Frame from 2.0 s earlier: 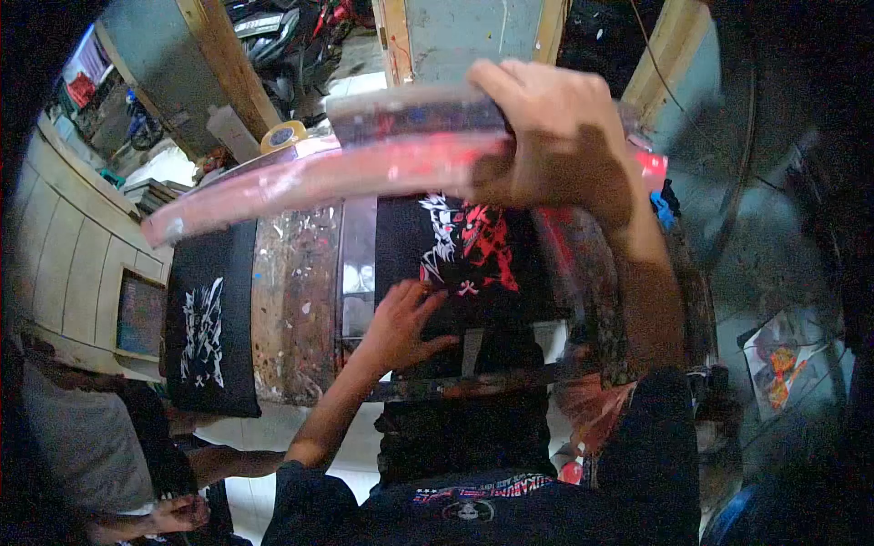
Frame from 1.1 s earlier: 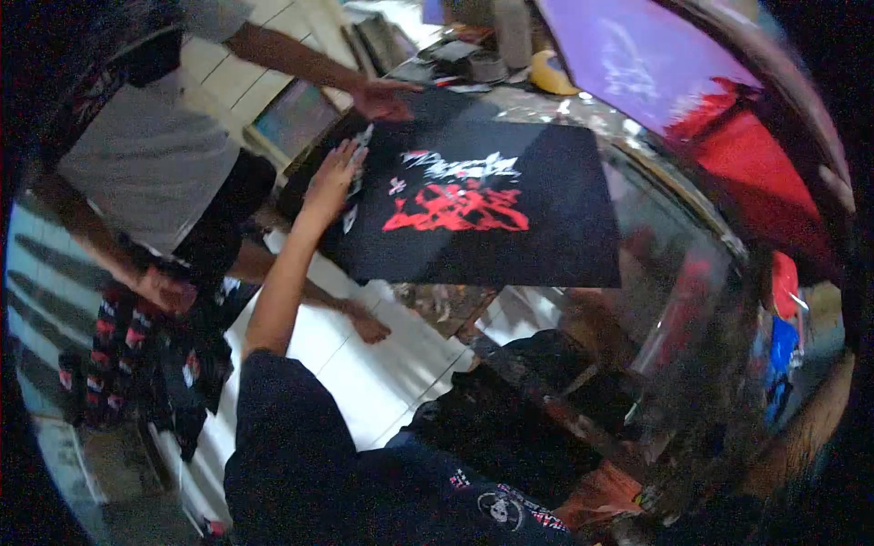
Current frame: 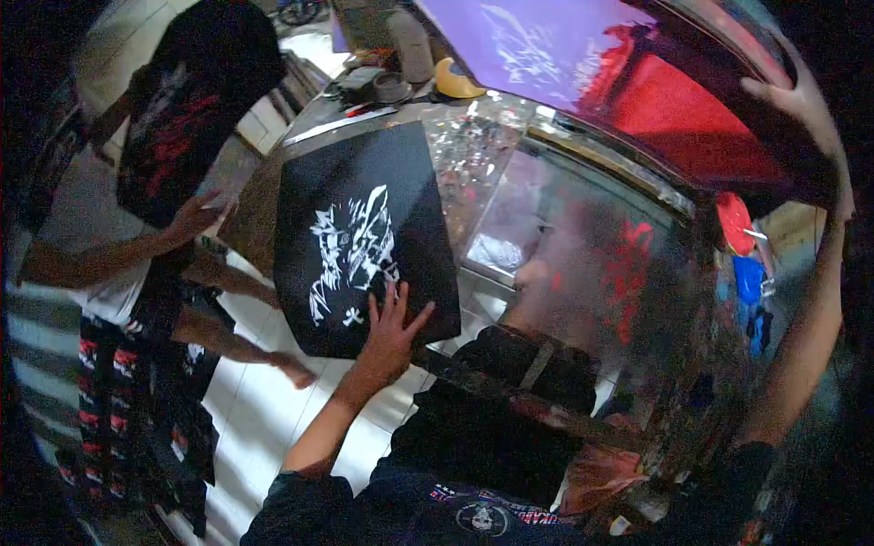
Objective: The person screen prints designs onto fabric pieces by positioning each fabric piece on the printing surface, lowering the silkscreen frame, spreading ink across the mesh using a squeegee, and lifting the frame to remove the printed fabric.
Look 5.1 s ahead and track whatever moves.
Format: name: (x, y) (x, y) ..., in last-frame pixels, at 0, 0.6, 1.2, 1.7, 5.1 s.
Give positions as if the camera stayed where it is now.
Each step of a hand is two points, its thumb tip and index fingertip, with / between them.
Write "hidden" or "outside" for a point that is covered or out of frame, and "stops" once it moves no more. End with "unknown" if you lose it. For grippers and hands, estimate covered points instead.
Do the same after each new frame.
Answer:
wooden silkscreen frame: (628, 75) (654, 87) (690, 87) (696, 92) hidden
black printed fabric piece: (366, 243) (532, 283) (604, 278) (596, 281) hidden
left hand: (404, 338)/(433, 301) (540, 398)/(581, 376) (597, 408)/(627, 379) (659, 215)/(643, 184) unknown

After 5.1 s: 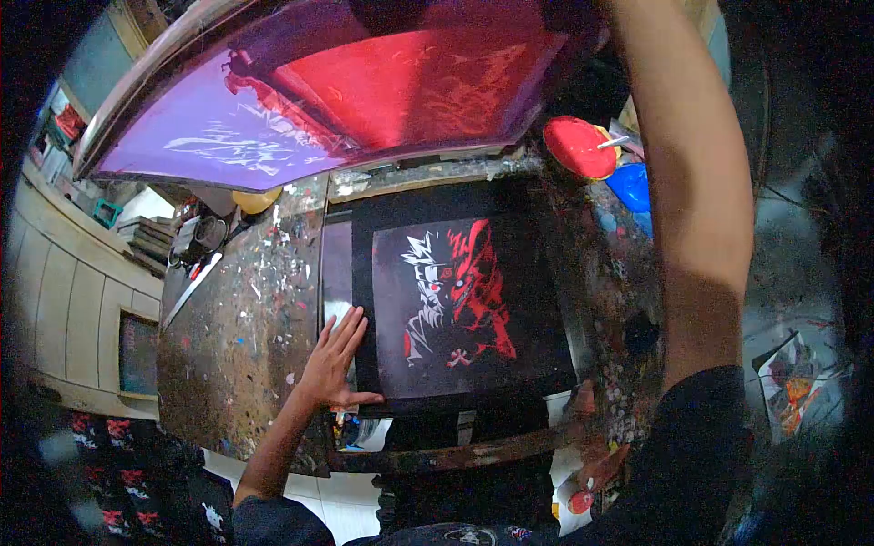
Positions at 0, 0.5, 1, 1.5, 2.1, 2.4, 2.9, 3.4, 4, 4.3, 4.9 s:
wooden silkscreen frame: hidden hidden (322, 94) (328, 89) (304, 136) (371, 322) (392, 319) (384, 326) (383, 324) (386, 318) (390, 324)
wooden squeegee: hidden hidden hidden hidden outside (464, 420) (462, 395) (460, 409) (445, 236) (427, 190) (445, 315)
transparent film with red design: (462, 293) (462, 293) (462, 293) (471, 291) (612, 271) stops

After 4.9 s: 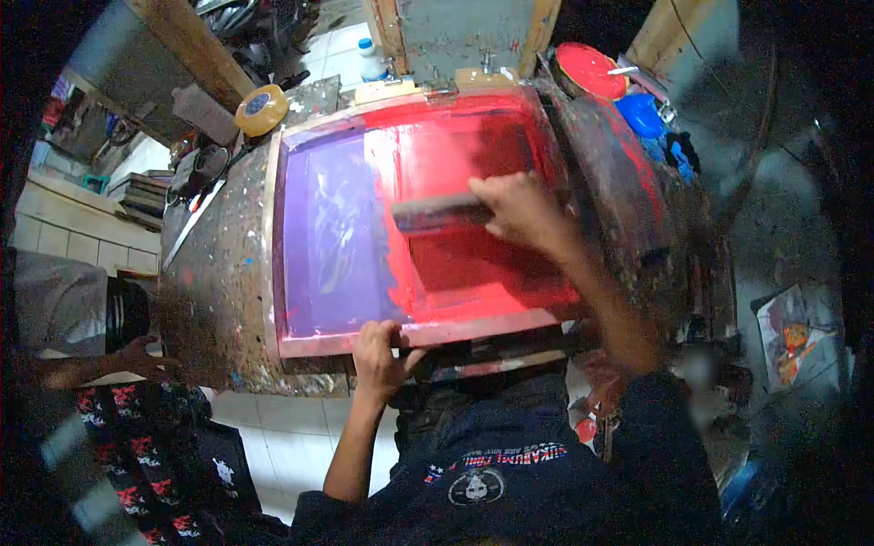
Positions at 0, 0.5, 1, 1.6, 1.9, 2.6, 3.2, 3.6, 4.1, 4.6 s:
wooden silkscreen frame: (412, 221) (418, 225) (392, 190) (379, 24) (315, 39) (341, 17) outside stops
wooden squeegee: (471, 209) (493, 317) (470, 127) hidden hidden hidden hidden hidden hidden hidden
black printed fabric piece: (471, 209) (471, 209) (471, 209) (476, 205) (333, 249) (247, 304) (247, 304) hidden hidden hidden
black printed fabric piece: hidden hidden hidden hidden (437, 233) (437, 233) (505, 195) (498, 190) stops
transparent film with red design: (625, 184) (625, 184) (625, 184) (625, 184) (625, 184) (616, 169) (529, 180) stops
left hand: (426, 348)/(399, 328) (424, 347)/(395, 328) (424, 301)/(380, 275) (423, 293)/(431, 274) (226, 280)/(231, 257) (634, 235)/(641, 216) (414, 282)/(404, 227) (408, 300)/(393, 229) stops
right hand: (486, 218)/(485, 197) (497, 334)/(503, 311) (487, 214)/(519, 91) outside outside outside unknown

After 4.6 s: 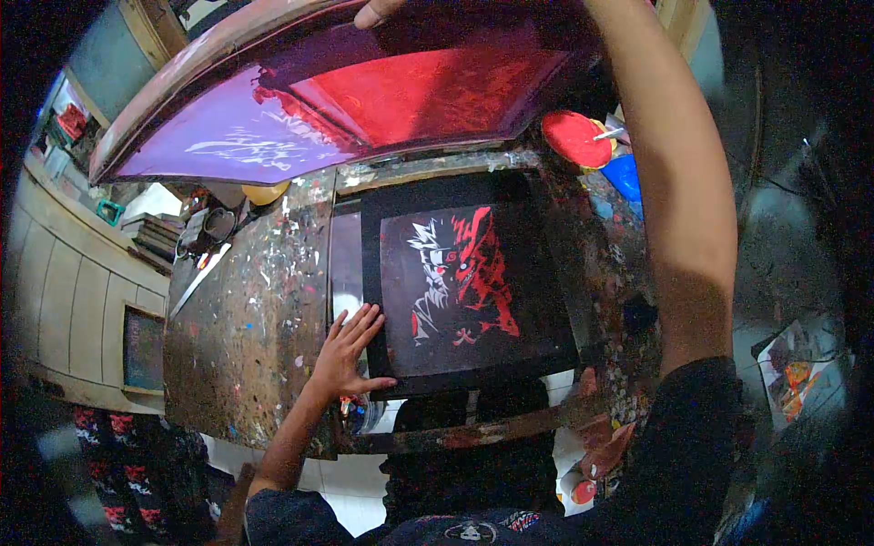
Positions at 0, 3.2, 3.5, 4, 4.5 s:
wooden silkscreen frame: (341, 93) hidden (378, 142) (402, 299) (392, 302)
wooden squeegee: hidden hidden hidden (470, 392) (457, 348)
transparent film with red design: (467, 283) hidden (595, 241) stops

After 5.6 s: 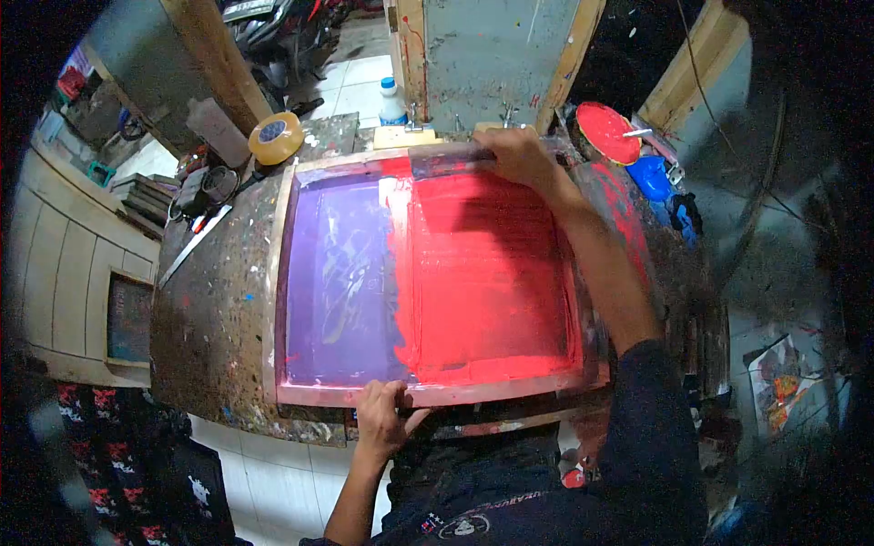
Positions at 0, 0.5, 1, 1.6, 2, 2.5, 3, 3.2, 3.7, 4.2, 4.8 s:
wooden silkscreen frame: (423, 273) (424, 282) (418, 279) (416, 279) (423, 275) (431, 279) (427, 288) (426, 286) (436, 299) (464, 189) (334, 117)
wooden squeegee: (475, 157) (490, 228) (502, 285) (449, 244) (460, 207) (472, 181) (492, 358) (496, 372) (517, 374) (571, 96) outside
black printed fabric piece: hidden hidden hidden hidden hidden hidden hidden hidden hidden (526, 322) (287, 322)
left hand: (430, 407)/(405, 387) (428, 408)/(403, 386) (428, 409)/(403, 386) (428, 408)/(402, 386) (429, 406)/(404, 388) (430, 407)/(404, 386) (427, 406)/(404, 388) (423, 406)/(403, 389) (415, 403)/(387, 380) (469, 375)/(467, 345) (202, 333)/(208, 317)
right hand: (477, 170)/(480, 139) (496, 247)/(506, 226) (504, 298)/(519, 278) (468, 240)/(462, 225) (475, 219)/(476, 197) (475, 197)/(475, 166) (513, 360)/(506, 342) (513, 380)/(509, 367) (501, 393)/(523, 353) (558, 204)/(577, 43) (536, 83)/outside

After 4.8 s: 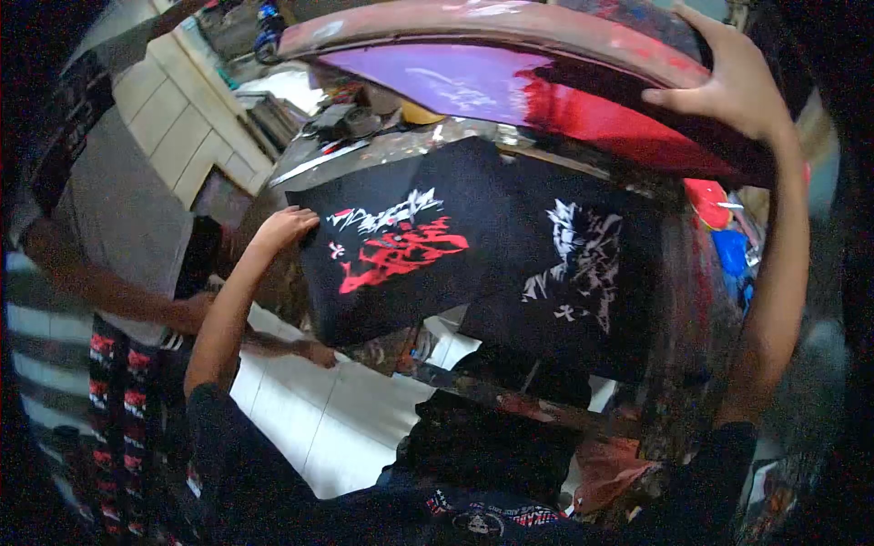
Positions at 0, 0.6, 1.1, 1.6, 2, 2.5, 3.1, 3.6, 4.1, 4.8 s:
wooden silkscreen frame: (533, 85) (571, 66) (614, 71) (615, 74) (609, 72) stops
wooden squeegee: (642, 20) (650, 4) (653, 7) hidden hidden hidden hidden hidden hidden hidden
black printed fabric piece: (574, 270) (574, 270) (591, 264) stops
transparent film with red design: (690, 287) (686, 282) (588, 266) (588, 266) (588, 266) (588, 266) (588, 266) (588, 266) (588, 266) (612, 261)
left hand: (304, 230)/(316, 219) (682, 359)/(693, 344) (514, 325)/(522, 272) unknown
right hand: (650, 104)/(678, 28) (663, 75)/(687, 13) (666, 66)/(682, 3) (664, 63)/outside (663, 62)/outside (657, 55)/outside (656, 55)/outside (659, 53)/outside (660, 52)/outside (664, 49)/outside

